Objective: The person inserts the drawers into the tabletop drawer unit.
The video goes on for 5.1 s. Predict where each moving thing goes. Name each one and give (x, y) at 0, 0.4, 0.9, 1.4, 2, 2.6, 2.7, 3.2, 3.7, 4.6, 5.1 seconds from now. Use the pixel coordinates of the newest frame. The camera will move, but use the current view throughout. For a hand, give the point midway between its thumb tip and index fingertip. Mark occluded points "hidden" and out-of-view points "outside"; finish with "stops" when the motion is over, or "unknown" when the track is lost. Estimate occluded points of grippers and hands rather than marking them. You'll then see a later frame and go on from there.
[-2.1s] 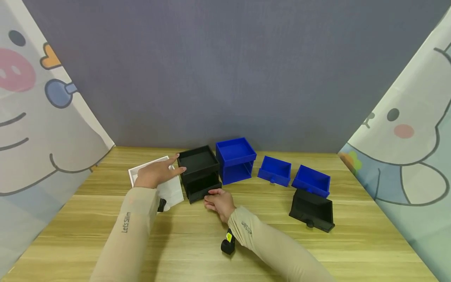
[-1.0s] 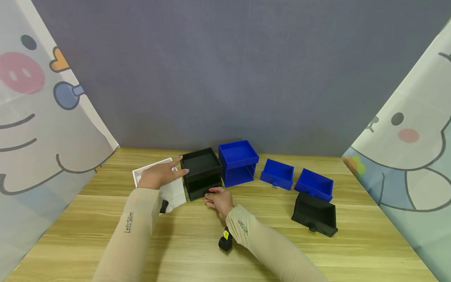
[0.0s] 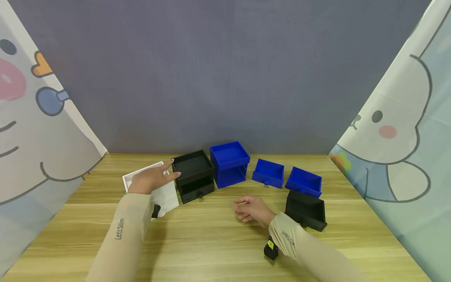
black drawer: (306, 211) (306, 211) (306, 211) (305, 209) (306, 207) (304, 208) (301, 208) (283, 205) (259, 199) (223, 197) (212, 195)
right hand: (233, 210) (267, 225) (299, 238) (307, 231) (306, 227) (307, 228) (306, 228) (291, 225) (268, 217) (228, 213) (217, 213)

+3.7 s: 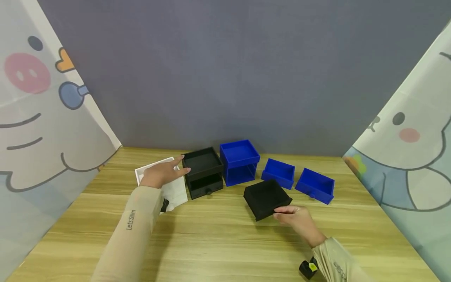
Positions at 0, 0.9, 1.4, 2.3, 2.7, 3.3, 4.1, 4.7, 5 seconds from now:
black drawer: (267, 199) (230, 194) (220, 192) (212, 194) (211, 192) (210, 190) (211, 190) (209, 187) (210, 186)
right hand: (275, 217) (235, 211) (224, 210) (211, 212) (209, 208) (211, 204) (212, 203) stops

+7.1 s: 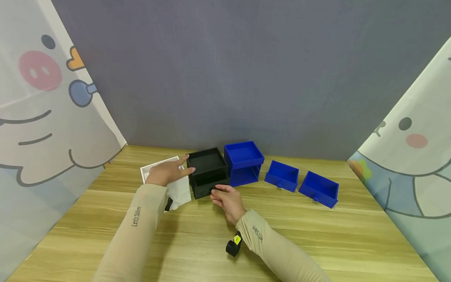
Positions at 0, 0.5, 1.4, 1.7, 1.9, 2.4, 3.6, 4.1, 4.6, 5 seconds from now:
left hand: (188, 164) (188, 164) (188, 164) (188, 164) (188, 164) (188, 164) (215, 147) (225, 152) (230, 152) (229, 153)
right hand: (211, 192) (210, 192) (210, 189) (209, 187) (209, 187) (209, 185) (300, 188) (289, 188) (281, 186) (280, 185)

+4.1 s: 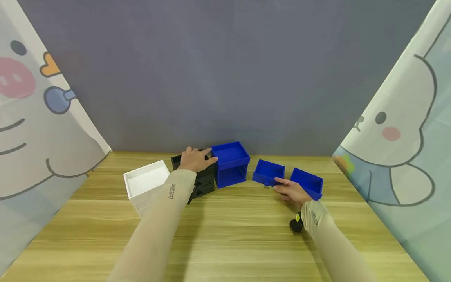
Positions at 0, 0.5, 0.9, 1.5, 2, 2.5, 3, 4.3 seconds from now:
blue drawer: (268, 173) (268, 173) (269, 172) (269, 179) (269, 184) (258, 192) (245, 193) (237, 190)
right hand: (276, 185) (268, 184) (268, 183) (275, 187) (278, 196) (267, 206) (253, 208) (240, 206)

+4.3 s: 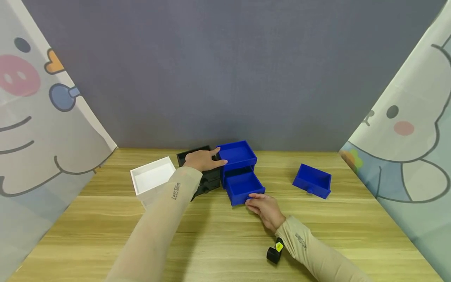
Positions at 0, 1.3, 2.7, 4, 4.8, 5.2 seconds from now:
blue drawer: (245, 187) (240, 182) (237, 177) stops
right hand: (247, 203) (240, 196) (241, 192) (281, 191) (313, 195) (311, 194)

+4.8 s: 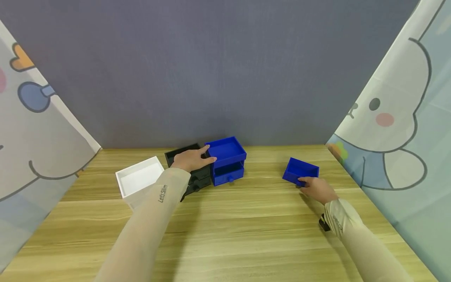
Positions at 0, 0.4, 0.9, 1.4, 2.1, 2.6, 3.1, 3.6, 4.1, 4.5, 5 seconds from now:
blue drawer: (301, 172) (301, 172) (302, 175) (302, 176) (287, 175) (270, 176) (254, 178) (244, 177) (242, 178) (238, 177) (231, 180)
right hand: (303, 188) (300, 187) (306, 188) (307, 186) (298, 183) (283, 185) (267, 188) (255, 188) (252, 189) (245, 189) (239, 191)

